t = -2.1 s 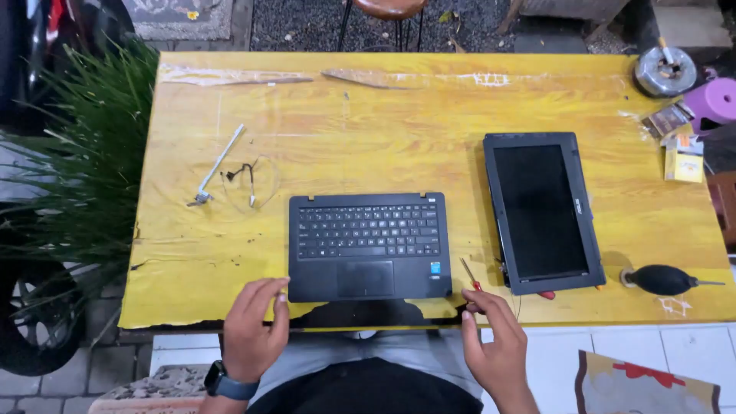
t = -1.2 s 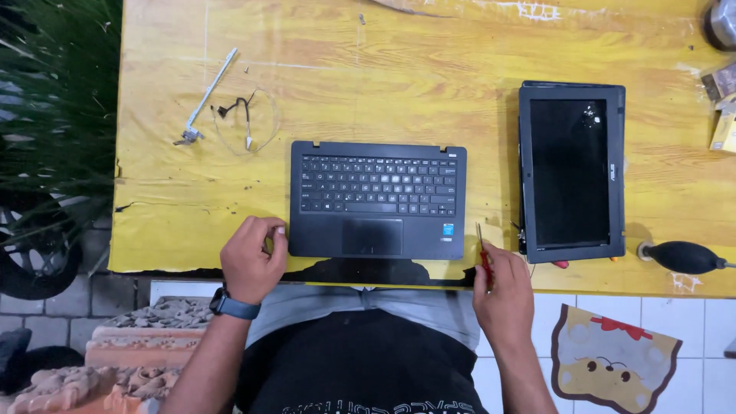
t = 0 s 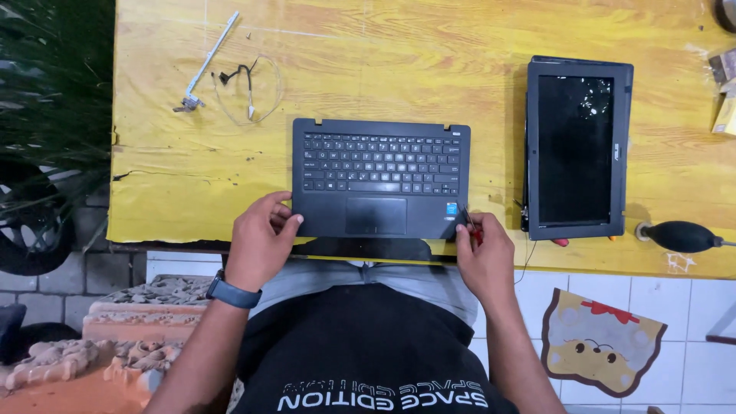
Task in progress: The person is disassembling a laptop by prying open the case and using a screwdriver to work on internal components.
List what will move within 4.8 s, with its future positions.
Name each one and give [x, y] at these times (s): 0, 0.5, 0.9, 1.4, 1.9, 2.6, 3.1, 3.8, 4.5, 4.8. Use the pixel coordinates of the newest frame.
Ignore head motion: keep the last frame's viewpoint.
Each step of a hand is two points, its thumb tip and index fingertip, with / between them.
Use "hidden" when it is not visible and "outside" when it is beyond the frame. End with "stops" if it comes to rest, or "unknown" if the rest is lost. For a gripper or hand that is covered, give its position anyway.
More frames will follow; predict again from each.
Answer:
black laptop keyboard top cover: [381, 178] [387, 192] [387, 165] [384, 176] [389, 168] [388, 166] [383, 166] [387, 166] [385, 157] [390, 156]
small red-handled screwdriver: [473, 231] [496, 233] [522, 235] [507, 230] [492, 225] stops
left hand: [297, 219]/[288, 194] [304, 248]/[301, 202] [296, 180]/[295, 161] [294, 197]/[291, 178] [295, 184]/[296, 171] [299, 181]/[299, 170] [299, 183]/[297, 170] [300, 184]/[298, 172] [302, 176]/[300, 164] [300, 171]/[300, 159]
right hand: [460, 227]/[467, 221] [490, 230]/[489, 212] [533, 209]/[519, 185] [484, 230]/[479, 220] [492, 218]/[496, 207] [499, 195]/[496, 196] [462, 193]/[465, 192] [418, 194]/[413, 191] [480, 167]/[496, 167] [500, 169]/[508, 163]

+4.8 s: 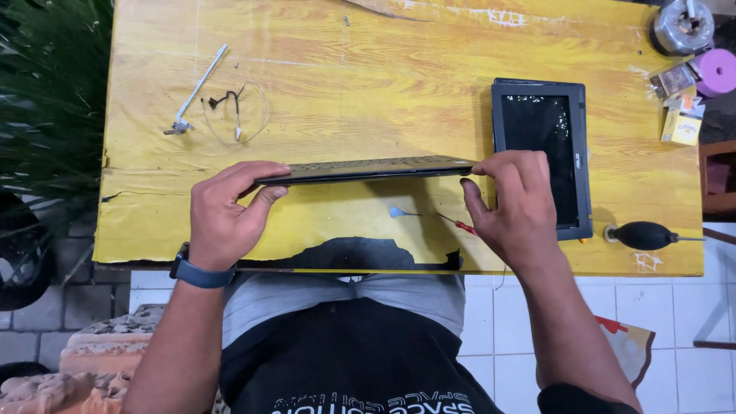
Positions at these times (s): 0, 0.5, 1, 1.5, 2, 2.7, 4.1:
laptop base with green motherboard: hidden hidden [380, 186] [377, 196] [379, 206] [380, 214] [364, 218]
left hand: [286, 183]/[285, 171] [287, 184]/[287, 173] [288, 187]/[288, 174] [274, 189]/[289, 177] [278, 200]/[298, 187] [302, 207]/[305, 189] [295, 175]/[280, 178]
right hand: [470, 176]/[476, 169] [507, 178]/[523, 175] [489, 179]/[503, 180] [454, 199]/[478, 187] [455, 210]/[476, 207] [460, 209]/[475, 202] [447, 245]/[454, 241]

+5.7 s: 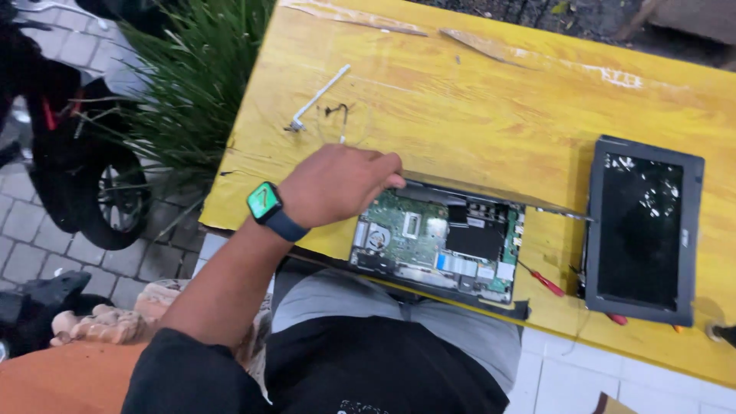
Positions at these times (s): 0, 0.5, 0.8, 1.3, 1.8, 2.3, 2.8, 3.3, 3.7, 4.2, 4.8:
black laptop keyboard top cover: [483, 192] [489, 182] [481, 158] [478, 114] [449, 122] [458, 116] [440, 120] stops
laptop base with green motherboard: [439, 241] [439, 241] [439, 241] [439, 241] [439, 241] [435, 226] [431, 232] [436, 255] [423, 273] [395, 278] [444, 248]
left hand: [401, 175]/[390, 172] [396, 172]/[409, 168] [386, 145]/[409, 144] [413, 56]/[427, 61] [395, 65]/[411, 67] [392, 93]/[402, 80] [361, 184]/[363, 169] [356, 208]/[364, 190] [338, 218]/[343, 193] [339, 205]/[330, 173] [332, 222]/[345, 220]

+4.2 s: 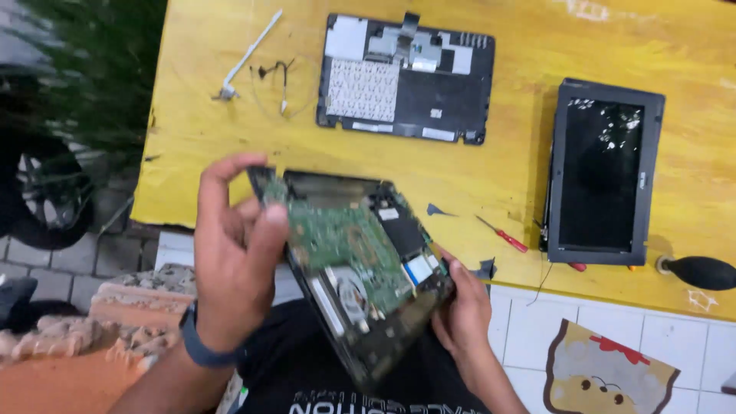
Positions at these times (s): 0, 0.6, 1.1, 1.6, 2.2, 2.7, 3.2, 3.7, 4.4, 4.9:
laptop base with green motherboard: [354, 262] [405, 223] [426, 248] [489, 290] [497, 271] [462, 251] [366, 155] [314, 147] [359, 209] [365, 214]
left hand: [273, 192]/[257, 151] [281, 199]/[296, 195] [322, 210]/[339, 205] [379, 209]/[394, 199] [393, 206]/[404, 191] [350, 202]/[358, 183] [234, 128]/[233, 94] [179, 132]/[172, 96] [272, 183]/[265, 146] [286, 187]/[279, 152]
right hand: [456, 255]/[438, 238] [567, 264]/[544, 224] [550, 279]/[569, 236] [608, 342]/[602, 318] [632, 352]/[629, 307] [620, 356]/[635, 285] [453, 172]/[491, 146] [405, 164]/[436, 138] [446, 183]/[447, 178] [426, 183]/[420, 172]

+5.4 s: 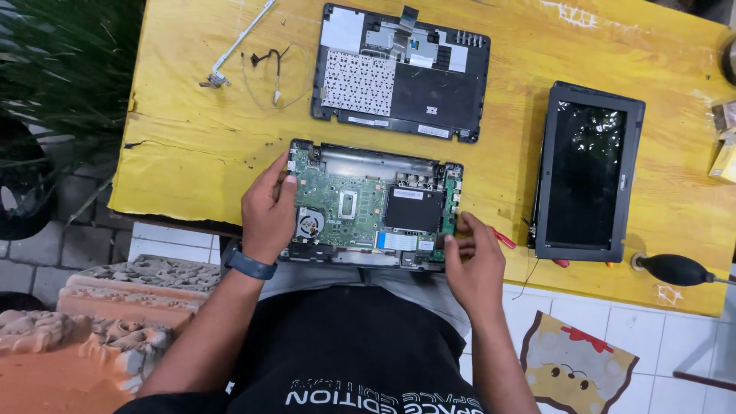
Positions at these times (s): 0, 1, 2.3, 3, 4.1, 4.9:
small red-handled screwdriver: [501, 237] [493, 227] [499, 237] [455, 252] [449, 257] [445, 260]
left hand: [287, 180]/[282, 151] [298, 203]/[285, 170] [296, 186]/[292, 158] [287, 184]/[292, 163] stops
right hand: [450, 239]/[464, 215] [490, 238]/[499, 221] [501, 226]/[504, 219] [449, 241]/[452, 236] [440, 246]/[442, 239] [435, 249]/[437, 244]

